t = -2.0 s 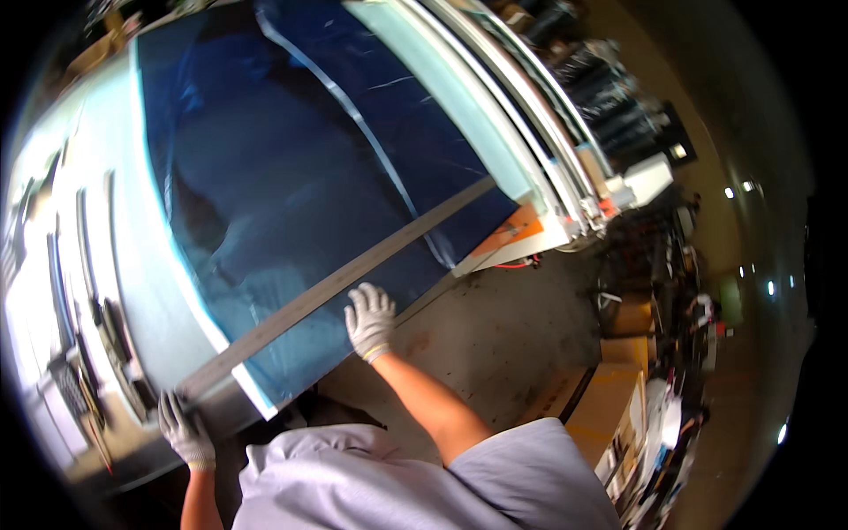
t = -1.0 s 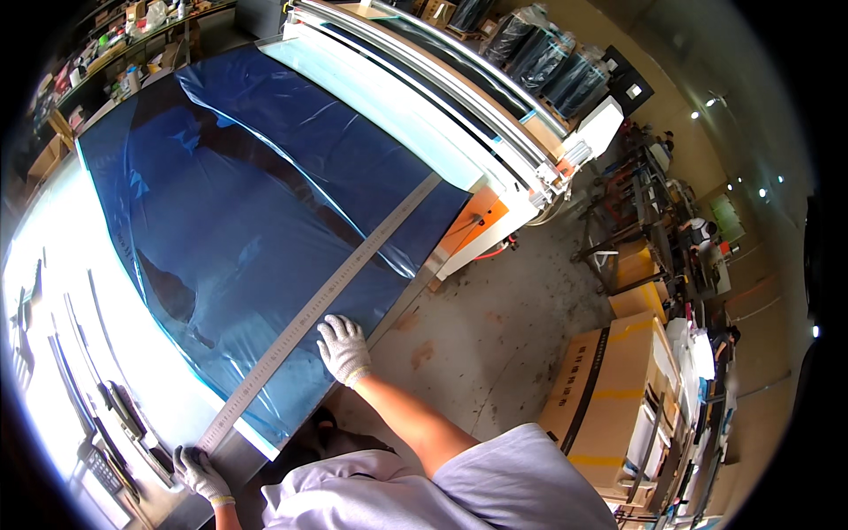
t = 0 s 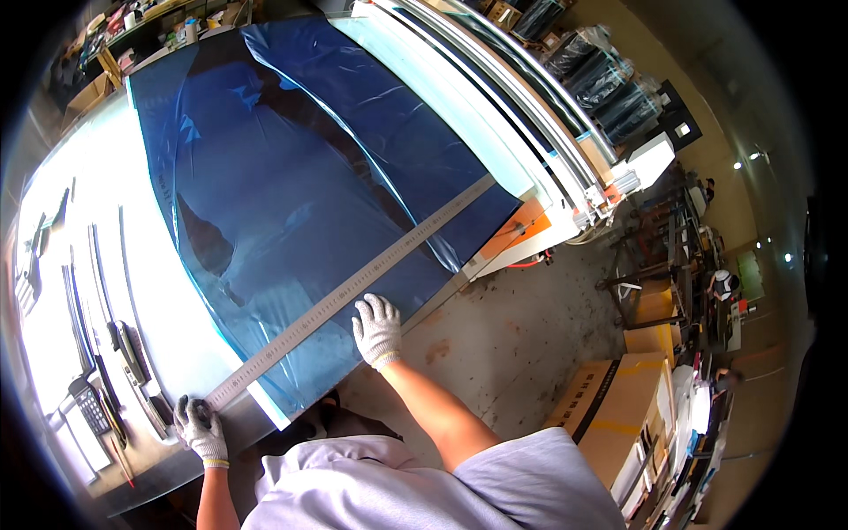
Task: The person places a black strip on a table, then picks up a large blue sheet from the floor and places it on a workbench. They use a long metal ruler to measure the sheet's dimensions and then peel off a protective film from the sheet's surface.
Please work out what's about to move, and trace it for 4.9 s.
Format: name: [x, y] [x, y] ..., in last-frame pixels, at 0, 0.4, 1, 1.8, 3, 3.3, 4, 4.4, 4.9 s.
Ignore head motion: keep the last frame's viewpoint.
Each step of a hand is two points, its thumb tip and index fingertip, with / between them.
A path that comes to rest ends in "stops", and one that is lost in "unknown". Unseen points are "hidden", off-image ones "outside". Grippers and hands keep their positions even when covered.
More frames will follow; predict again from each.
long metal ruler: [355, 284] [358, 282] [328, 309] [326, 311] [325, 311] [327, 309] [333, 304] [336, 301] [353, 299]

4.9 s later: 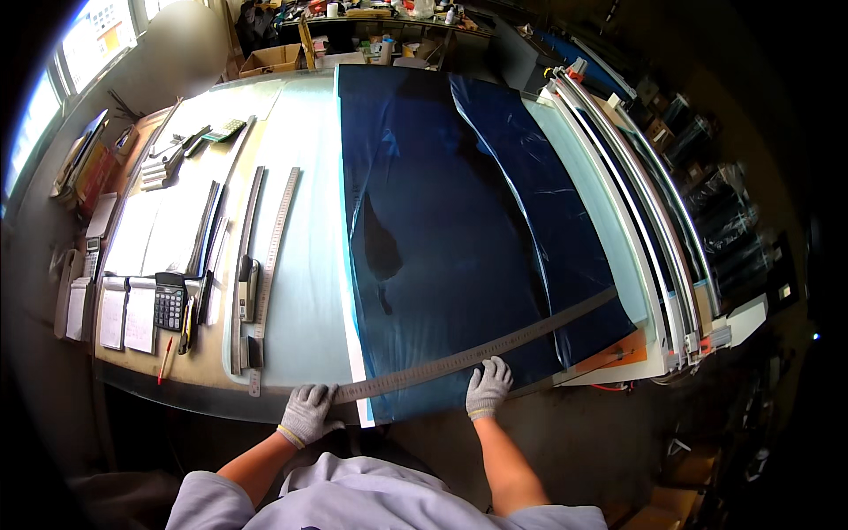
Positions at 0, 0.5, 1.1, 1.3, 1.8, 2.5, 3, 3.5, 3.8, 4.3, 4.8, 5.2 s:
long metal ruler: [477, 354] [478, 349] [450, 301] [390, 245] [299, 230] stops
left hand: [341, 425]/[336, 386] [331, 415]/[339, 394] [336, 398]/[314, 390] [311, 383]/[289, 383] [304, 365]/[284, 359] [133, 371]/[132, 384] [134, 370]/[130, 377] stops
right hand: [477, 371]/[487, 362] [478, 371]/[490, 359] [478, 369]/[489, 356] [482, 370]/[492, 358] [486, 369]/[496, 357] [324, 387]/[334, 399] [317, 384]/[328, 396] stops

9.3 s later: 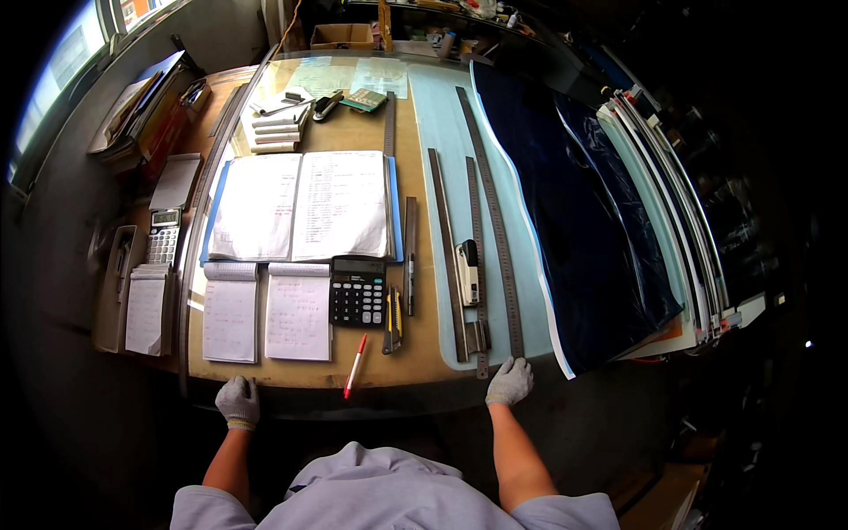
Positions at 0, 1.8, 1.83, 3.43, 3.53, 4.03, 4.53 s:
left hand: [249, 379]/[244, 389] [595, 315]/[589, 321] [600, 310]/[594, 317] [596, 304]/[602, 313] [575, 286]/[582, 296] [582, 308]/[582, 313] [493, 265]/[498, 287]
right hand: [512, 357]/[516, 364] [632, 352]/[618, 320] [635, 351]/[623, 321] [587, 316]/[598, 292] [585, 313]/[593, 288] [622, 325]/[610, 297] [578, 384]/[586, 355]

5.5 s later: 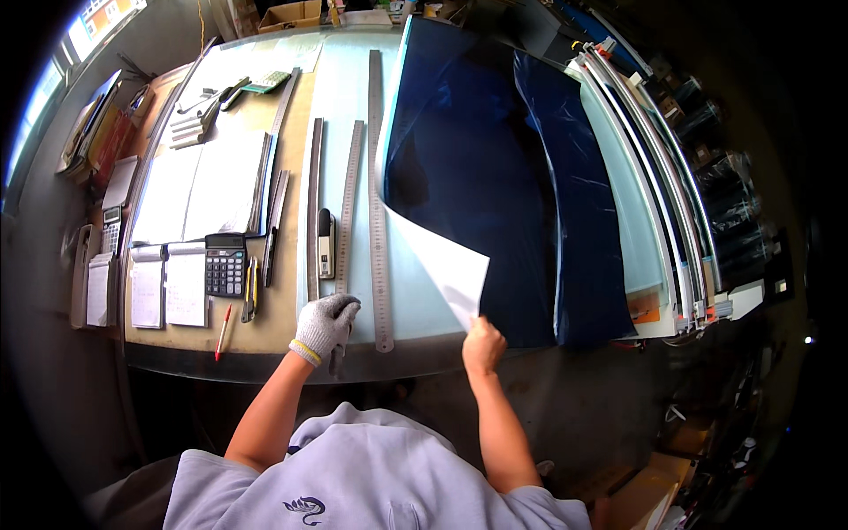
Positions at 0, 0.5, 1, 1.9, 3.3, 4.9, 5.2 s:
large blue film-covered sheet: [497, 179] [517, 181] stops
left hand: [356, 306]/[355, 304] [275, 283]/[282, 281] [301, 295]/[302, 292] stops
right hand: [475, 318]/[474, 323] [491, 345]/[492, 342] [477, 344]/[482, 338] stops

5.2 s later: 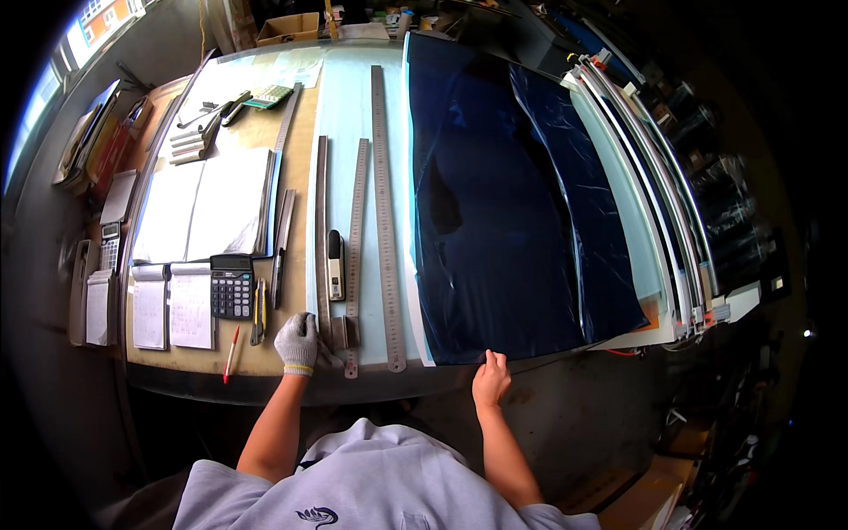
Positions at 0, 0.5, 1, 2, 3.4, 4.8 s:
large blue film-covered sheet: [519, 200] [524, 202] [524, 206] [521, 190] [505, 193] [506, 185]
left hand: [310, 317]/[307, 317] [306, 316]/[304, 316] [311, 308]/[307, 304] [490, 320]/[472, 336] [475, 330]/[470, 345] [480, 333]/[480, 339]
right hand: [485, 363]/[489, 352] [482, 358]/[484, 349] [424, 344]/[427, 324] [506, 344]/[505, 334] [492, 355]/[492, 343] [491, 329]/[493, 329]

